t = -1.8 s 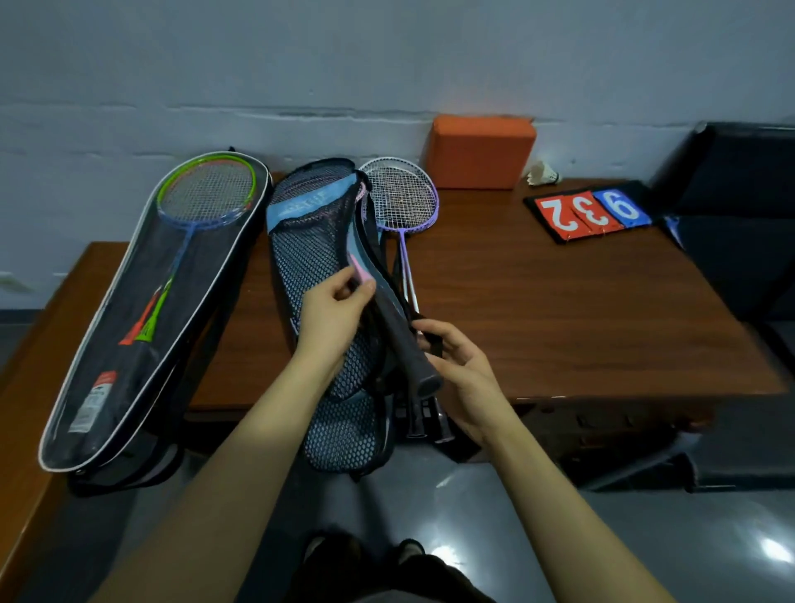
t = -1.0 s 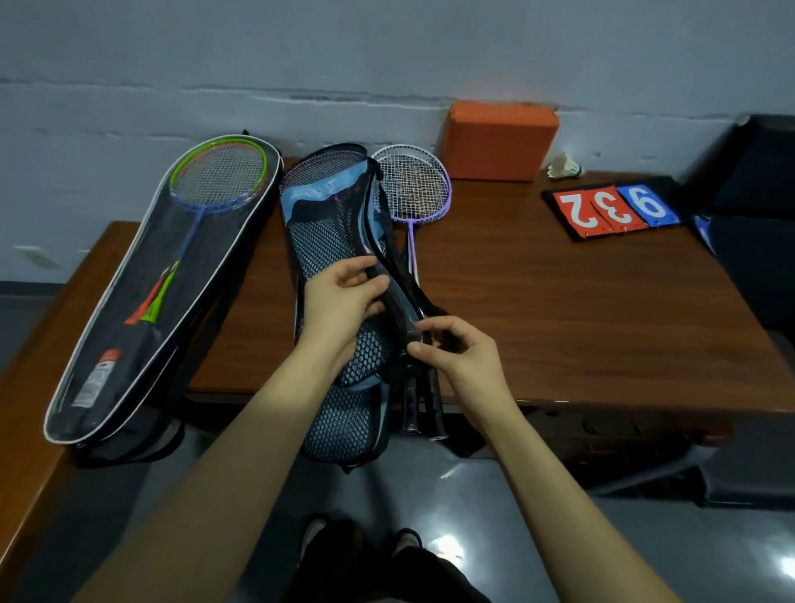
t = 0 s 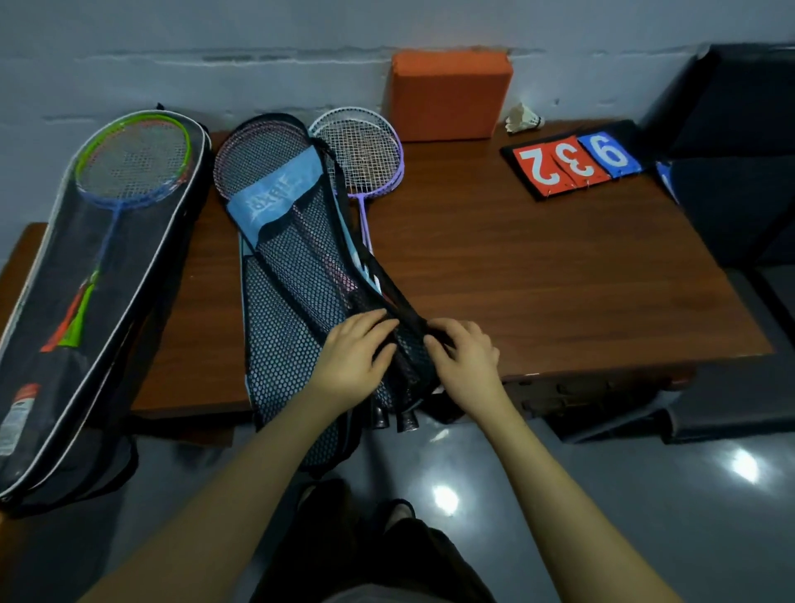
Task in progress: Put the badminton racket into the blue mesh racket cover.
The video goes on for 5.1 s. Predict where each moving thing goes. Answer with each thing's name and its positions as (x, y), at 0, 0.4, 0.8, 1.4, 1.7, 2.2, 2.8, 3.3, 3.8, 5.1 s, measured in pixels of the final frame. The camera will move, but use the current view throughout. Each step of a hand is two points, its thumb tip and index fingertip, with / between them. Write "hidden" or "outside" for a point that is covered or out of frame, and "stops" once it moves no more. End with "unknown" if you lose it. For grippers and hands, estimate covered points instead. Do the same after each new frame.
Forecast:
pair of pink badminton rackets: (325, 261) (315, 237) (310, 233) (288, 217) (275, 250) (257, 247) (255, 242) (249, 241) (264, 244) (308, 274)
blue mesh racket cover: (323, 261) (310, 248) (300, 243) (275, 220) (272, 247) (260, 240) (257, 234) (251, 234) (265, 239) (303, 273)
left hand: (393, 342)/(396, 314) (325, 243)/(323, 227) (291, 176)/(294, 171) (281, 137)/(277, 140) (282, 172)/(284, 170) (263, 178)/(259, 154) (252, 174)/(240, 145) (245, 168)/(237, 152) (256, 147)/(249, 132) (325, 203)/(335, 201)
right hand: (428, 336)/(426, 324) (355, 250)/(357, 244) (317, 182)/(331, 183) (285, 170)/(285, 162) (277, 198)/(276, 189) (286, 160)/(286, 140) (269, 176)/(273, 165) (263, 150)/(267, 153) (293, 211)/(295, 214) (364, 264)/(358, 266)

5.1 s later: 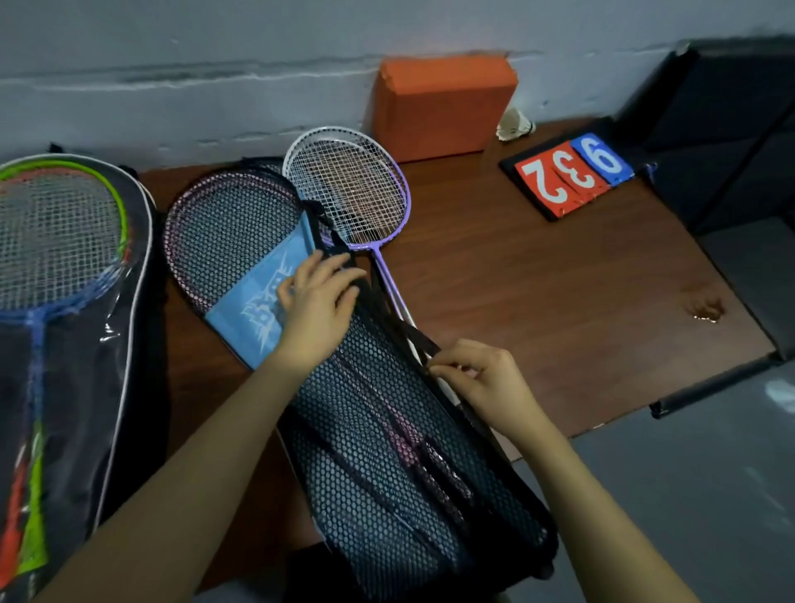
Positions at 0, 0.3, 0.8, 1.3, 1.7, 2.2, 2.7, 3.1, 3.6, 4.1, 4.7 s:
pair of pink badminton rackets: (360, 385) (356, 377) (367, 372) (389, 393) (420, 367) (417, 348) (392, 339) (394, 362) (410, 392) (166, 408) outside
blue mesh racket cover: (354, 385) (350, 378) (366, 379) (390, 397) (414, 369) (412, 353) (390, 344) (395, 372) (418, 403) (195, 421) outside
left hand: (357, 285)/(364, 275) (404, 355)/(410, 355) (407, 341)/(405, 340) (484, 426)/(485, 421) (507, 368)/(502, 364) (476, 383)/(444, 358) (468, 422)/(426, 392) (464, 437)/(432, 407) (471, 506)/(471, 470) (192, 558)/(157, 510) outside
right hand: (434, 366)/(428, 370) (425, 365)/(419, 367) (512, 432)/(506, 437) (526, 452)/(519, 455) (599, 461)/(600, 465) (581, 426)/(574, 407) (494, 369)/(479, 328) (511, 396)/(488, 371) (545, 439)/(527, 414) (297, 499)/(253, 461) outside/(36, 487)

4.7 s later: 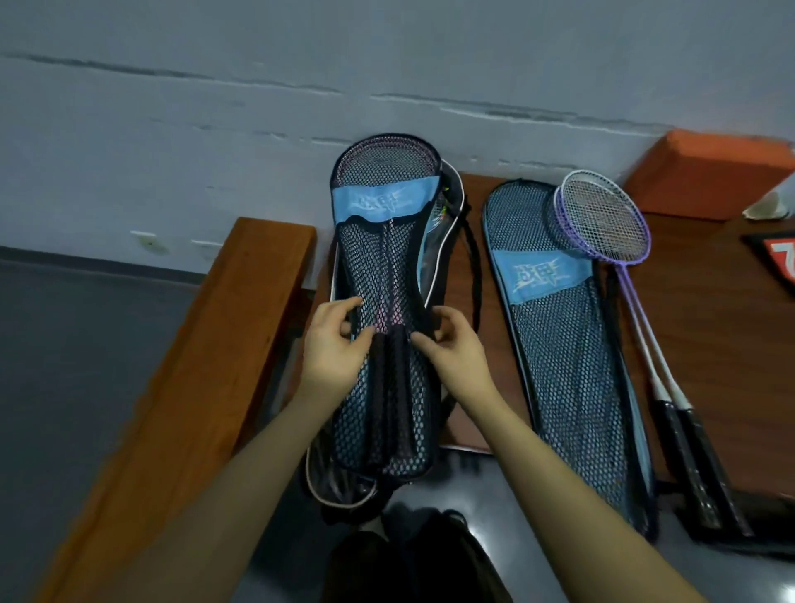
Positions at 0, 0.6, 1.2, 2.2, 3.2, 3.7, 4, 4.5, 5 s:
pair of pink badminton rackets: (390, 286) (382, 291) (386, 301) (394, 291) stops
blue mesh racket cover: (388, 298) (372, 299) (377, 308) (459, 265) stops
pair of purple and white badminton rackets: (638, 313) (638, 313) (638, 313) (638, 313) (643, 311) (635, 315) (645, 303) (701, 295) (723, 295)
blue mesh racket cover: (565, 342) (565, 342) (565, 342) (573, 342) (571, 317) (562, 329) (571, 328) (628, 313) (600, 332)
left hand: (371, 325)/(359, 293) (338, 315)/(334, 290) (356, 351)/(339, 336) (600, 331)/(587, 313) (576, 267)/(570, 254) (596, 298)/(581, 287) (604, 291)/(587, 279) (638, 262)/(633, 236) (615, 269)/(612, 251)
right hand: (413, 332)/(429, 308) (419, 326)/(426, 297) (423, 356)/(426, 326) (615, 349)/(618, 330) (654, 326)/(660, 314) (643, 339)/(641, 318) (656, 334)/(653, 313) (712, 330)/(710, 310) (745, 339)/(749, 317)

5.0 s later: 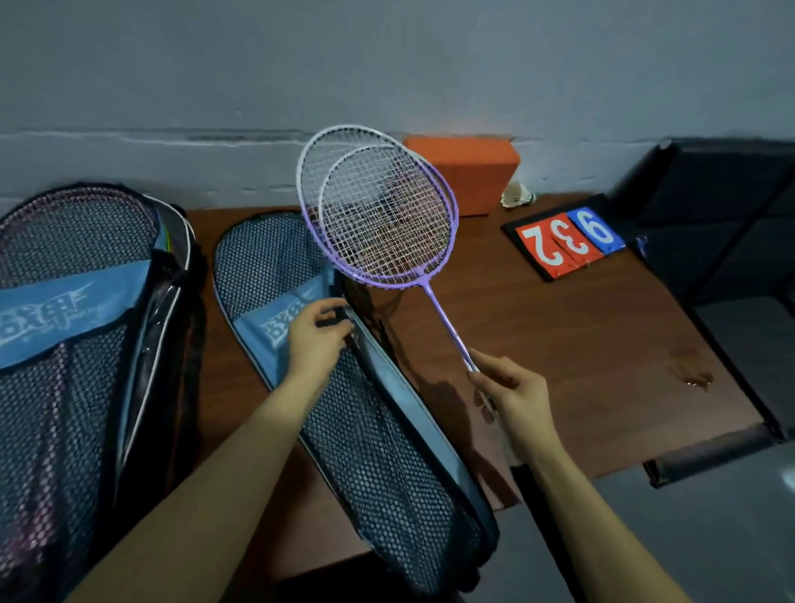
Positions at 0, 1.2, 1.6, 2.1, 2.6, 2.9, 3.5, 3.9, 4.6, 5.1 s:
pair of purple and white badminton rackets: (450, 329) (516, 369) (534, 369) (535, 385) (539, 398) (544, 404) (541, 402) (521, 418) (488, 386) (458, 385)
blue mesh racket cover: (348, 398) (411, 389) (427, 399) (424, 405) (438, 397) (450, 391) (455, 381) (435, 392) (424, 390) (403, 384)
left hand: (349, 320)/(344, 299) (390, 325)/(366, 306) (404, 324)/(387, 309) (419, 338)/(397, 322) (445, 352)/(419, 318) (450, 340)/(430, 315) (463, 347)/(462, 311) (437, 363)/(440, 325) (447, 380)/(438, 346) (432, 383)/(427, 360)
right hand: (473, 375)/(471, 351) (553, 407)/(541, 393) (571, 407)/(563, 392) (572, 419)/(564, 409) (575, 432)/(561, 414) (583, 440)/(571, 427) (580, 431)/(568, 419) (563, 441)/(549, 431) (523, 418)/(512, 416) (489, 418)/(477, 406)

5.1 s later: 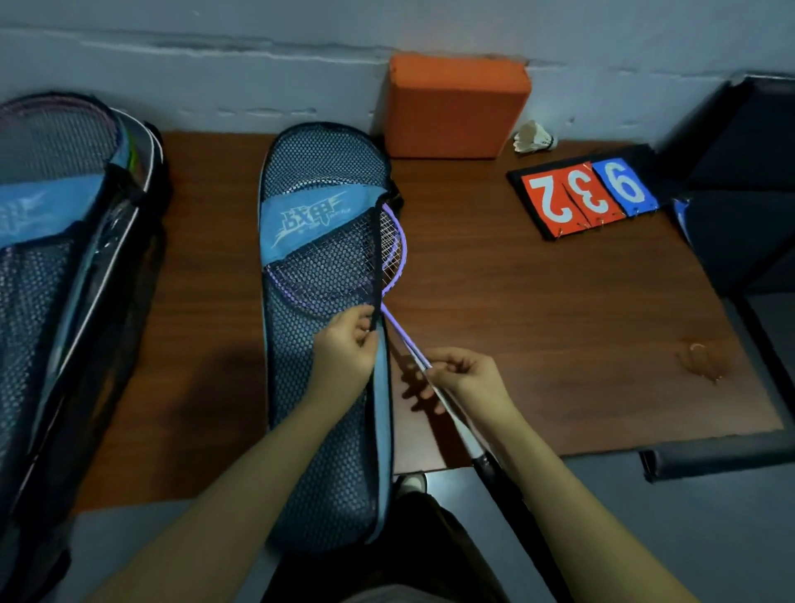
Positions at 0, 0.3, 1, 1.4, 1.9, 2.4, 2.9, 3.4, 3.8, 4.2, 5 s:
pair of purple and white badminton rackets: (405, 338) (388, 333) (353, 321) (366, 354) (365, 369) (359, 385) (322, 390) (299, 369) (289, 371) (287, 385) (248, 414)
blue mesh racket cover: (325, 326) (330, 319) (291, 321) (297, 333) (299, 352) (303, 366) (283, 388) (256, 370) (242, 364) (260, 354) (225, 409)
left hand: (369, 332)/(369, 307) (375, 323)/(372, 296) (322, 338)/(320, 311) (348, 445)/(332, 400) (318, 473)/(327, 434) (318, 482)/(325, 452) (314, 482)/(317, 445) (279, 493)/(276, 471) (274, 537)/(266, 516) (284, 545)/(274, 498) (250, 554)/(242, 523)
right hand: (429, 376)/(420, 362) (391, 353)/(391, 338) (358, 339)/(362, 322) (394, 447)/(399, 426) (388, 529)/(414, 478) (382, 588)/(415, 487) (305, 592)/(350, 521) (283, 573)/(315, 512) (282, 574)/(312, 515) (306, 577)/(326, 529) (309, 554)/(304, 515)

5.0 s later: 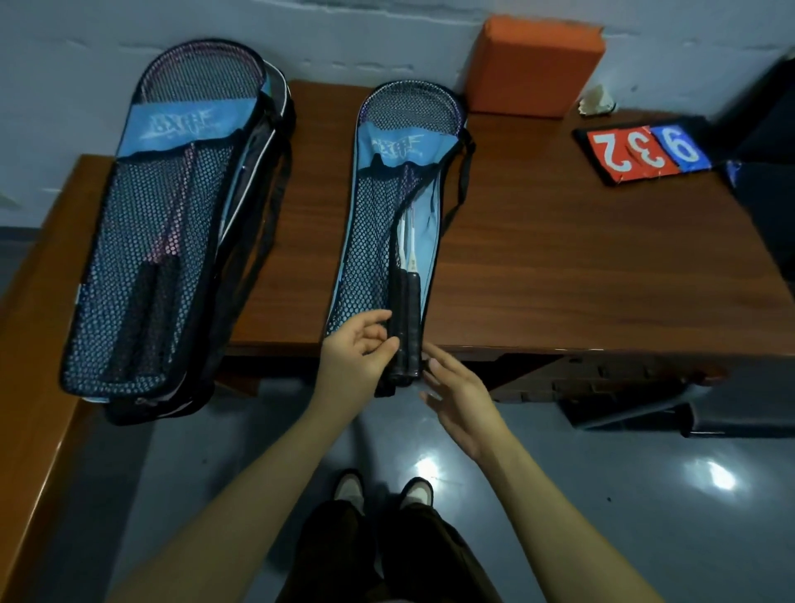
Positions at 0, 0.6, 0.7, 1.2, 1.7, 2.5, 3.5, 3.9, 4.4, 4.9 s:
pair of purple and white badminton rackets: (406, 230) (403, 229) (409, 225) (428, 223) (474, 243) (462, 232) (454, 173) (459, 146) (460, 151) (460, 161)
blue mesh racket cover: (391, 224) (390, 230) (397, 225) (422, 227) (471, 241) (459, 223) (451, 163) (464, 143) (464, 147) (465, 157)
left hand: (394, 339)/(393, 313) (388, 349)/(388, 325) (394, 348)/(397, 322) (420, 344)/(417, 317) (490, 357)/(494, 330) (472, 161)/(469, 161) (462, 104)/(466, 94) (459, 87)/(464, 67) (460, 96)/(465, 71) (453, 99)/(447, 74)
right hand: (425, 364)/(417, 343) (412, 377)/(416, 347) (419, 368)/(424, 340) (434, 357)/(455, 331) (517, 356)/(520, 344) (501, 180)/(504, 180) (467, 125)/(464, 120) (494, 68)/(496, 51) (477, 73)/(481, 64) (479, 90)/(474, 85)

